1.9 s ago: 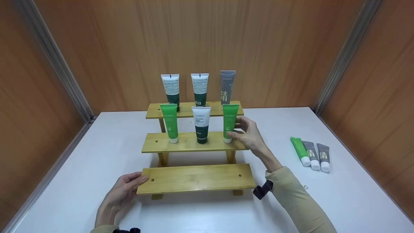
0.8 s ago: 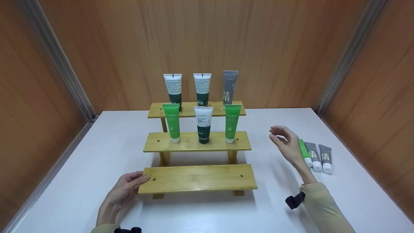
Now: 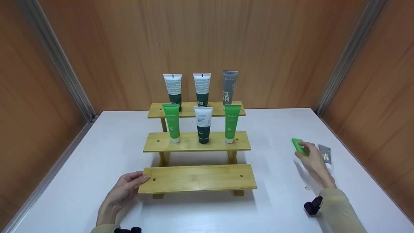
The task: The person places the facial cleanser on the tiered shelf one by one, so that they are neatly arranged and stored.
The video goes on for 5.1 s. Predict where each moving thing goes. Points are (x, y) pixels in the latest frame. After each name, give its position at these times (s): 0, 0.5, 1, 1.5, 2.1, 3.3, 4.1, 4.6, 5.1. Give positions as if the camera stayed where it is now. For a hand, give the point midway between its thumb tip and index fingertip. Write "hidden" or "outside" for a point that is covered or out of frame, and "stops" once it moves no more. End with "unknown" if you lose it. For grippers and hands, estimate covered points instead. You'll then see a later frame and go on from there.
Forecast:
green cleanser tube with white cap: (302, 151) (303, 151) (302, 152) (298, 155) (296, 158) (294, 155) (287, 151) (281, 149) (271, 149)
right hand: (295, 148) (295, 150) (298, 154) (297, 153) (294, 157) (294, 154) (284, 150) (277, 148) (266, 149)

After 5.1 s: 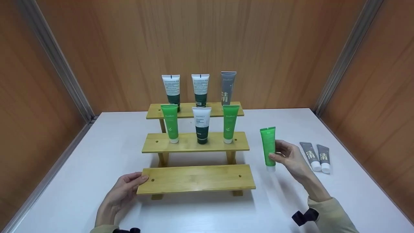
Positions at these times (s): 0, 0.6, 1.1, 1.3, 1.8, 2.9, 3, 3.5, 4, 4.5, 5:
green cleanser tube with white cap: (269, 149) (249, 152) (228, 157) (219, 158) (200, 160) (173, 161) (172, 162) stops
right hand: (265, 149) (245, 151) (224, 155) (215, 156) (196, 159) (169, 160) (168, 161) (167, 161) (167, 162) (166, 162) (204, 154)

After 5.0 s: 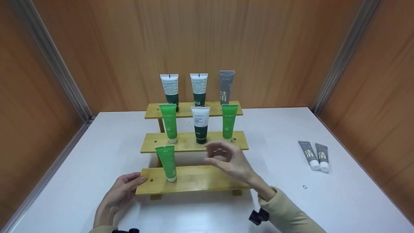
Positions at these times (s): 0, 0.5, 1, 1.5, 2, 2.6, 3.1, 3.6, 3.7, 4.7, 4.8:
gray cleanser tube with white cap: (309, 155) (309, 155) (309, 155) (309, 154) (307, 154) (303, 158) (301, 160) (301, 160) (301, 160) (299, 154) (299, 153)
right hand: (203, 153) (279, 136) (303, 146) (303, 151) (302, 154) (301, 154) (300, 157) (301, 158) (301, 158) (298, 153) (297, 152)

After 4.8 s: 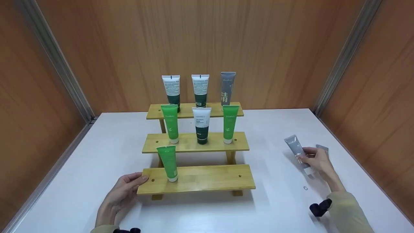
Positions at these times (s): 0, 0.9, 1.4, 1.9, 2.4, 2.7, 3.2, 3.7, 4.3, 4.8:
gray cleanser tube with white cap: (299, 153) (290, 149) (283, 148) (275, 148) (260, 149) (250, 151) (232, 155) (216, 158) (206, 160) (203, 160)
right hand: (297, 153) (287, 148) (281, 147) (271, 147) (256, 149) (245, 150) (227, 154) (213, 157) (203, 158) (199, 159)

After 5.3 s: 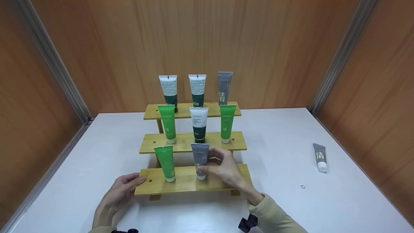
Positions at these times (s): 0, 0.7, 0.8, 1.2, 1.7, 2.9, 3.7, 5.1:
gray cleanser tube with white cap: (321, 157) (321, 157) (321, 157) (321, 157) (321, 157) (320, 157) (316, 159) (310, 161)
right hand: (197, 160) (198, 161) (199, 160) (227, 154) (288, 143) (313, 157) (311, 157) (312, 162)

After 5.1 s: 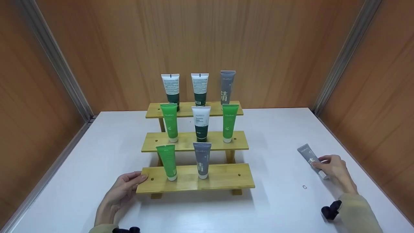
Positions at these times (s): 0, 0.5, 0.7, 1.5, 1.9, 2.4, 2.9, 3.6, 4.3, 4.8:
gray cleanser tube with white cap: (312, 161) (310, 159) (308, 156) (303, 148) (298, 146) (290, 145) (279, 146) (265, 149) (252, 152) (242, 155)
right hand: (314, 162) (311, 159) (309, 157) (302, 150) (296, 148) (287, 147) (276, 148) (260, 151) (247, 154) (237, 155)

